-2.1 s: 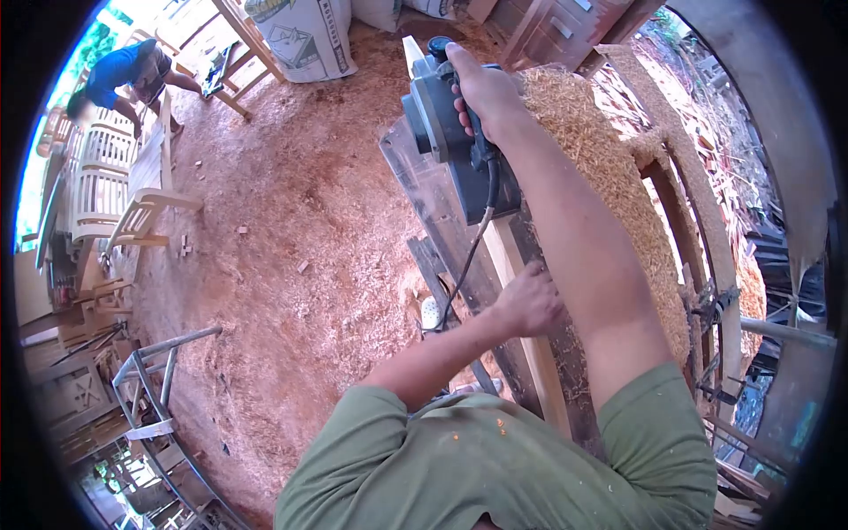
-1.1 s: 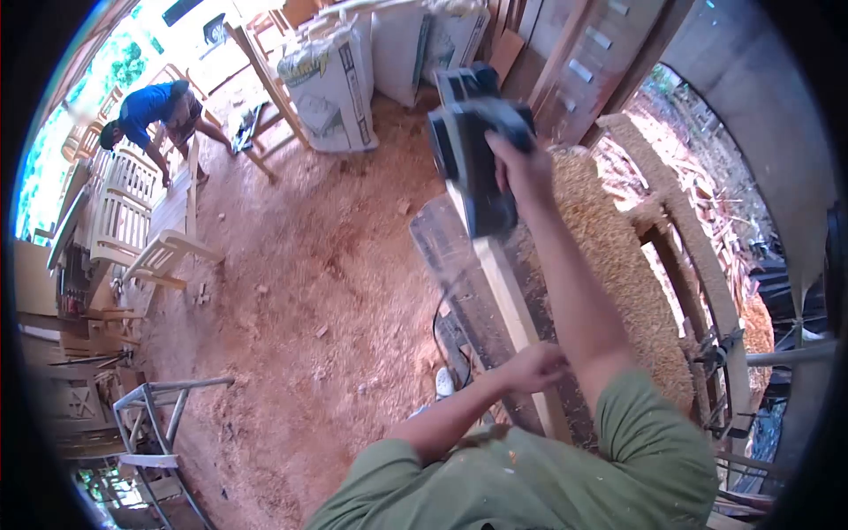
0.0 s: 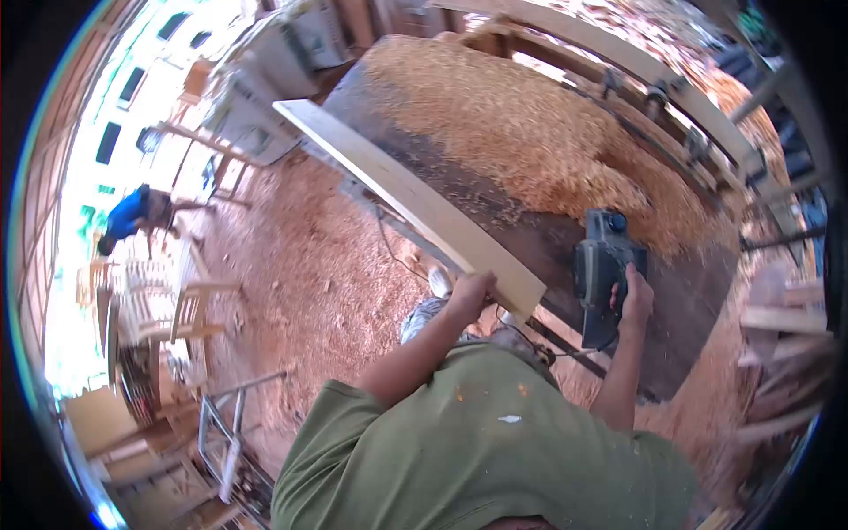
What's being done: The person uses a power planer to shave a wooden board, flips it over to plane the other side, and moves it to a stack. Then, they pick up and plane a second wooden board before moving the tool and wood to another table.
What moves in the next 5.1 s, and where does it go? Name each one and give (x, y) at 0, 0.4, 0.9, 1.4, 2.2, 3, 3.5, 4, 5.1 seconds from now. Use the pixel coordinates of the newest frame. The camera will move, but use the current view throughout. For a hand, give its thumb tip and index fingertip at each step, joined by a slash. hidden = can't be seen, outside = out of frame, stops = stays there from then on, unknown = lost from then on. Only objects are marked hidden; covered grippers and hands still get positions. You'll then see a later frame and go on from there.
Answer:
pale smooth wooden board: (413, 199) (397, 221) (386, 264) (410, 302) (454, 446) outside outside outside outside
left hand: (493, 272)/(496, 273) (454, 290)/(452, 298) (427, 355)/(426, 354) (453, 405)/(476, 395) outside (646, 526)/(629, 529) outside outside outside
right hand: (631, 264)/(620, 273) (574, 265)/(588, 238) (463, 366)/(439, 345) (447, 424)/(444, 401) (414, 374)/(418, 379) outside outside outside outside

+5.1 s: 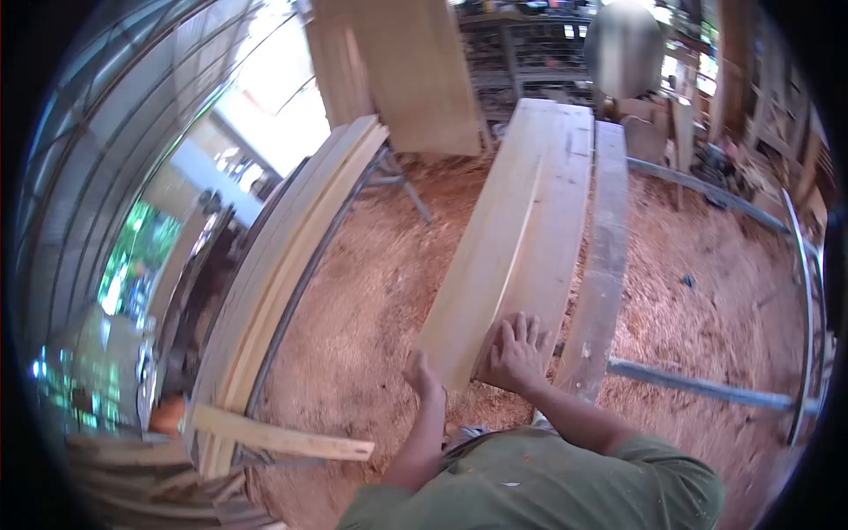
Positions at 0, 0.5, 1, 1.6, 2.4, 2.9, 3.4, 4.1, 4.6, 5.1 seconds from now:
pale smooth wooden board: (484, 265) (505, 232) (513, 210) stops
wooden board with dark knots: (281, 437) (281, 437) (281, 437) (281, 437) (262, 462) outside outside hidden outside outside
left hand: (419, 349)/(414, 352) (438, 343)/(432, 340) (369, 510)/(377, 512) outside outside/(511, 525) outside outside unknown
right hand: (496, 351)/(510, 322) (503, 344)/(510, 321) (529, 263)/(537, 252) (213, 385)/(214, 378) (223, 476)/(220, 464) outside outside unknown

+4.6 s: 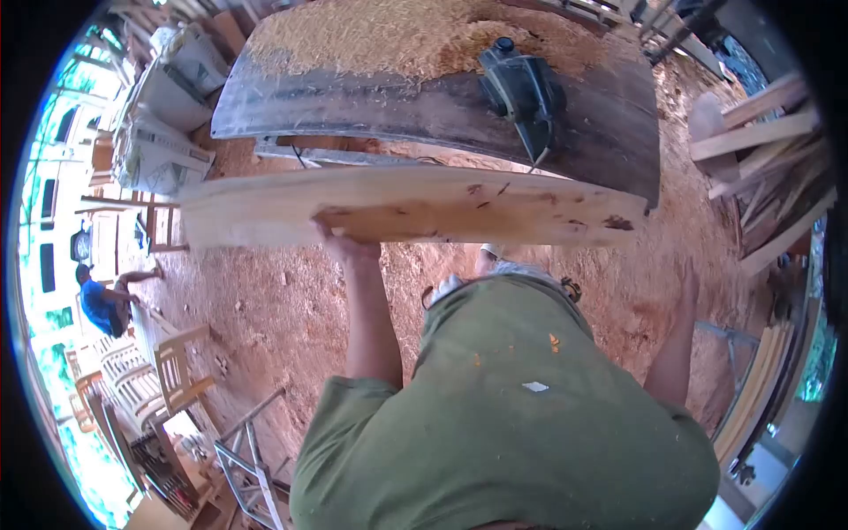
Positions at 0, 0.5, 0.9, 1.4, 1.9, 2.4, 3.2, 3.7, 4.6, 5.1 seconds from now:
grey-blue electric power planer: (522, 95) (522, 95) (522, 95) (522, 95) (551, 93) (522, 153) (535, 150) (484, 135) (395, 118) (293, 109)
wooden board with dark knots: (417, 205) (404, 166) (356, 137) (331, 129) (374, 132) (392, 129) (373, 148) (362, 135) (335, 106) (298, 114)
left hand: (310, 223)/(332, 207) (320, 156)/(338, 152) (302, 126)/(317, 133) (398, 143)/(395, 147) (436, 145)/(431, 149) (348, 110)/(335, 120) (331, 122)/(316, 109) unknown
right hand: (687, 256)/(683, 266) (635, 222)/(628, 219) (505, 152)/(507, 159) (543, 85)/(547, 85) (559, 63)/(563, 89) (552, 141)/(554, 162) (526, 144)/(536, 162) unknown

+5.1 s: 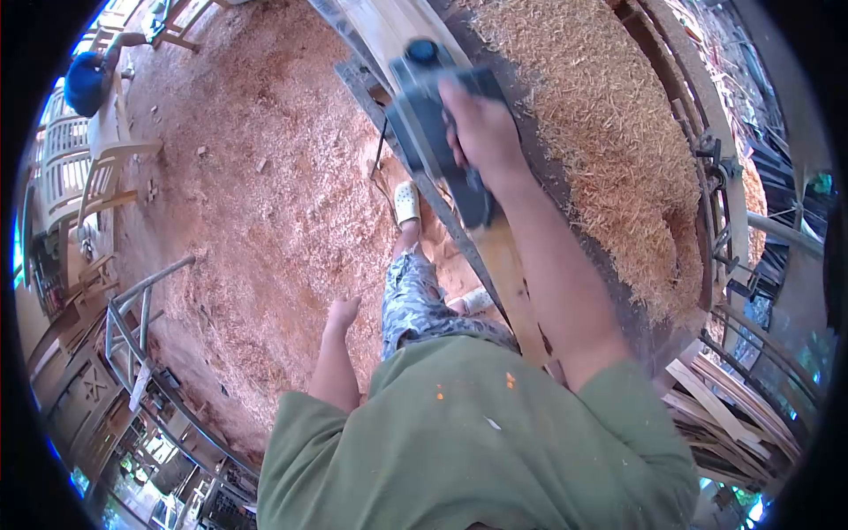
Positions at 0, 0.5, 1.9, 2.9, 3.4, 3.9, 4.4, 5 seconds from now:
grey-blue electric power planer: (445, 126) (475, 180) (456, 161) outside outside (394, 56) (525, 301) (543, 358)
wooden board with dark knots: (450, 166) (450, 166) (429, 89) (443, 83) (443, 71) (472, 162) (472, 162) (488, 184)
left hand: (359, 295)/(348, 299) (417, 104)/(419, 94) (541, 335)/(531, 329) (536, 278)/(531, 277) (530, 281)/(529, 279) (483, 249)/(474, 254) (349, 195)/(361, 182) (443, 75)/(431, 73)
right hand: (444, 87)/(448, 128) (494, 163)/(483, 187) (471, 129)/(461, 163) outside outside (389, 3)/(390, 38) (538, 326)/(530, 336) (557, 403)/(555, 399)

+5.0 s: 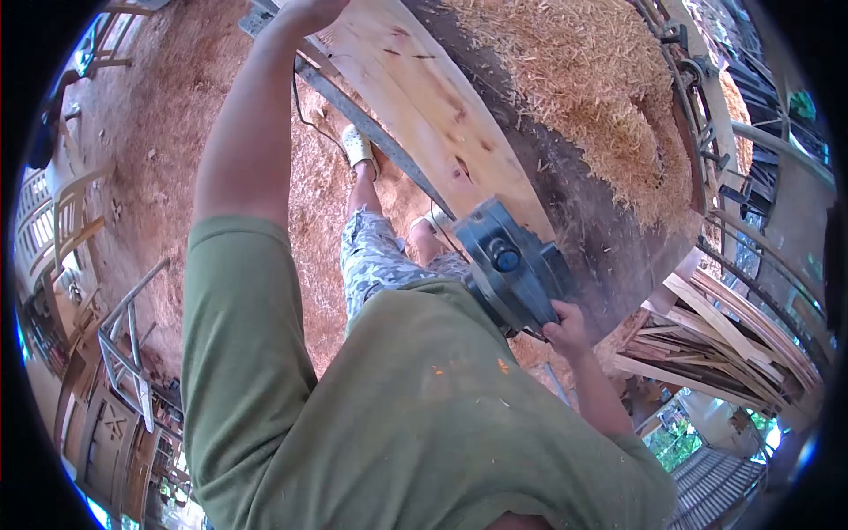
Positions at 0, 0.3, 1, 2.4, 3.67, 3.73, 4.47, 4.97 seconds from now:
grey-blue electric power planer: (517, 276) (464, 202) (322, 49) hidden (558, 273) (557, 268) (470, 94) outside
wooden board with dark knots: (417, 93) (393, 63) (412, 132) outside (403, 84) (399, 82) (385, 72) (377, 74)
left hand: outside (346, 1)/(338, 0) (370, 115)/(371, 121) (450, 60)/(447, 69) (309, 50)/(337, 58) stops
right hand: (541, 327)/(541, 323) (485, 249)/(493, 258) (310, 8)/(329, 46) unknown

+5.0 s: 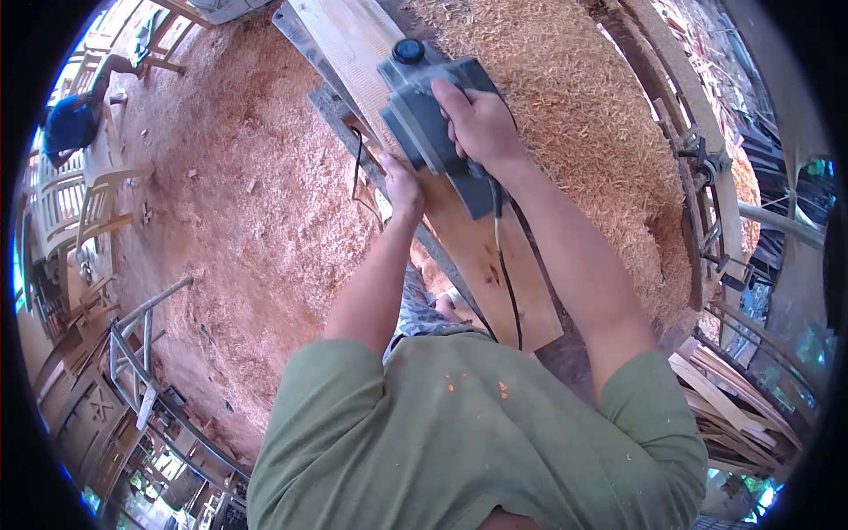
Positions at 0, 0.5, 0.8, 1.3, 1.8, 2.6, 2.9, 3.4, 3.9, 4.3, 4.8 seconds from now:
grey-blue electric power planer: (443, 119) (371, 15) outside outside (352, 13) (561, 357) (559, 381) (543, 362) (492, 267) (422, 143) (511, 280)
wooden board with dark knots: (435, 185) (421, 134) (402, 98) (396, 92) (431, 138) (450, 184) (453, 191) (458, 191) (429, 156) (448, 224) (448, 224)
left hand: (379, 154)/(391, 154) (388, 163)/(413, 167) (390, 160)/(415, 166) (406, 188)/(426, 193) (397, 169)/(421, 177) (339, 196)/(350, 194) (424, 108)/(403, 94) (425, 106)/(401, 92) (428, 104)/(408, 99) (379, 25)/(389, 42) (520, 217)/(510, 213)
right hand: (436, 87)/(447, 125) outside/(367, 6) outside outside outside (582, 373)/(572, 381) (572, 412)/(567, 413) (558, 400)/(553, 394) (508, 281)/(505, 294) (410, 97)/(425, 130) (526, 290)/(521, 304)

